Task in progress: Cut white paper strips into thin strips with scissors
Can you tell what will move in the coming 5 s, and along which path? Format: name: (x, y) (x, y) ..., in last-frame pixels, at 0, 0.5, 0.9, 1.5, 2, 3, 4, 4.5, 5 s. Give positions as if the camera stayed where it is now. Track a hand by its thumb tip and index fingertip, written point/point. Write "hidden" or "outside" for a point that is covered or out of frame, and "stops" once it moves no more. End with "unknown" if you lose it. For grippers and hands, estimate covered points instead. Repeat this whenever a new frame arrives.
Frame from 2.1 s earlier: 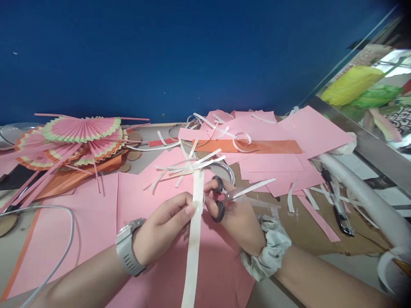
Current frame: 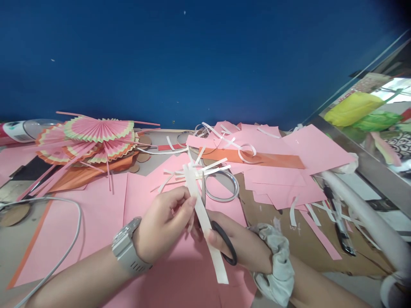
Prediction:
black-handled scissors: (208, 217) (208, 217) (207, 216) (205, 215) (205, 214) (203, 223) (198, 238) (220, 208) hidden
long wide white paper strip: (205, 223) (204, 222) (202, 219) (200, 216) (200, 216) (196, 224) (163, 181) (170, 198) (190, 222)
left hand: (195, 196)/(188, 218) (194, 197)/(189, 221) (195, 196)/(190, 219) (194, 196)/(188, 217) (195, 195)/(188, 218) (183, 183)/(181, 204) (142, 150)/(147, 169) (158, 152)/(153, 173) (192, 191)/(185, 207)
right hand: (204, 234)/(186, 233) (204, 234)/(189, 233) (203, 233)/(190, 236) (199, 231)/(189, 237) (196, 229)/(185, 234) (195, 240)/(200, 245) (195, 271)/(182, 256) (231, 237)/(189, 233) unknown

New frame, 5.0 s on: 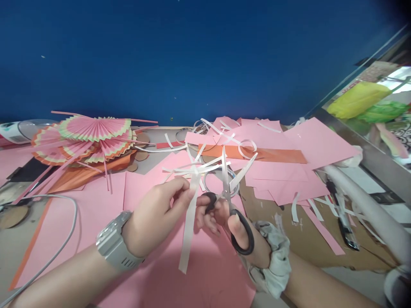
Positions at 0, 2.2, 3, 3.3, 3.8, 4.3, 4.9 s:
long wide white paper strip: (189, 221) (179, 199) (203, 229) (203, 227) (201, 223) (204, 228) (204, 225)
left hand: (190, 189)/(184, 205) (166, 163)/(167, 176) (190, 191)/(183, 215) (190, 191)/(183, 216) (188, 190)/(185, 211) (191, 193)/(185, 213) (188, 191)/(184, 209)

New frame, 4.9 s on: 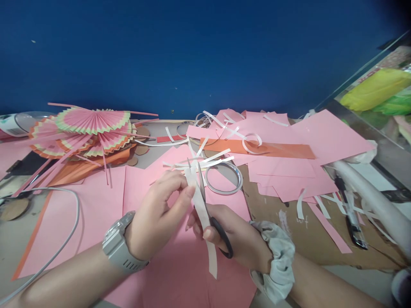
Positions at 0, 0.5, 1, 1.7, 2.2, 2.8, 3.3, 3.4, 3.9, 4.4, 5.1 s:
left hand: (189, 186)/(185, 205) (190, 184)/(186, 204) (189, 185)/(188, 204) (191, 186)/(187, 207) (191, 184)/(187, 203) (191, 187)/(190, 203) (191, 186)/(190, 204) (191, 186)/(188, 203) (185, 181)/(186, 193) (191, 184)/(189, 198) (192, 185)/(191, 197)
right hand: (203, 232)/(198, 233) (201, 228)/(206, 234) (198, 226)/(201, 233) (207, 236)/(190, 230) (200, 229)/(204, 236) (196, 225)/(193, 233) (192, 226)/(202, 234) (191, 226)/(202, 234) (198, 233)/(205, 236) (202, 230)/(195, 234) (196, 230)/(198, 233)

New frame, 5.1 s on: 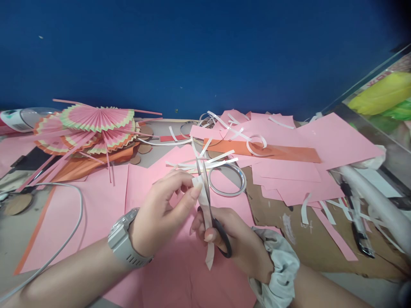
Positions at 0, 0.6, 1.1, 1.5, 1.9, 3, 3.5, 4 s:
long wide white paper strip: (207, 221) (207, 221) (208, 225) (210, 227) (209, 227) (211, 230) stops
left hand: (197, 186)/(195, 198) (196, 185)/(195, 197) (199, 188)/(194, 203) (203, 189)/(197, 208) (203, 190)/(197, 207) (205, 192)/(199, 209) stops
right hand: (199, 232)/(200, 235) (198, 229)/(200, 236) (208, 240)/(200, 237) (211, 233)/(200, 236) (210, 230)/(198, 234) (211, 229)/(199, 233) (208, 228)/(198, 236) (216, 231)/(195, 230)

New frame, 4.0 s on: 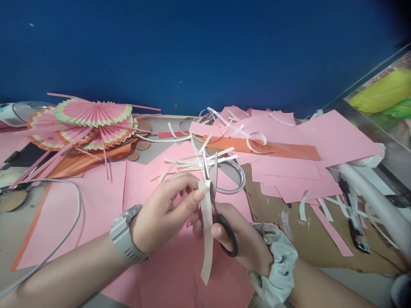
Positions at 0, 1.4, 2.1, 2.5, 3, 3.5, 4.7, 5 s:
black-handled scissors: (214, 210) (217, 217) (247, 193) (247, 196) (260, 182) (277, 178) (258, 174) (256, 173)
long wide white paper strip: (208, 229) (176, 192) (178, 247) (184, 251) (182, 262) stops
left hand: (204, 191)/(199, 206) (146, 140)/(158, 148) (203, 195)/(210, 209) (205, 197)/(198, 212) (199, 216)/(199, 220) (206, 207)/(212, 185) (166, 124)/(165, 114) (166, 123)/(165, 114)
right hand: (214, 228)/(193, 227) (201, 258)/(192, 234) (209, 197)/(213, 203) (213, 196)/(217, 202) (226, 179)/(226, 191) (235, 174)/(232, 186) (232, 174)/(223, 182) (232, 176)/(225, 186)

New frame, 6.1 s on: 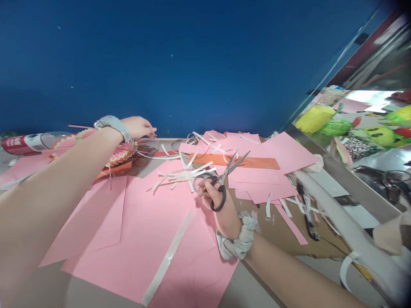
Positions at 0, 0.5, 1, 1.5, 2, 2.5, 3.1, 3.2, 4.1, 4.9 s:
left hand: (156, 126)/(156, 134) (160, 126)/(157, 133) (163, 135)/(162, 132) (163, 138)/(161, 134) (162, 140)/(161, 136) (165, 149)/(165, 143) (159, 146)/(156, 145) (159, 145)/(155, 146) (154, 145)/(153, 138) (156, 147)/(154, 141)
right hand: (206, 181)/(202, 187) (206, 180)/(202, 189) (205, 180)/(202, 188) (204, 181)/(200, 189) (204, 182)/(200, 188) (204, 183)/(200, 194) (201, 182)/(200, 194) (201, 183)/(199, 193) (201, 182)/(198, 192) (202, 182)/(200, 196)

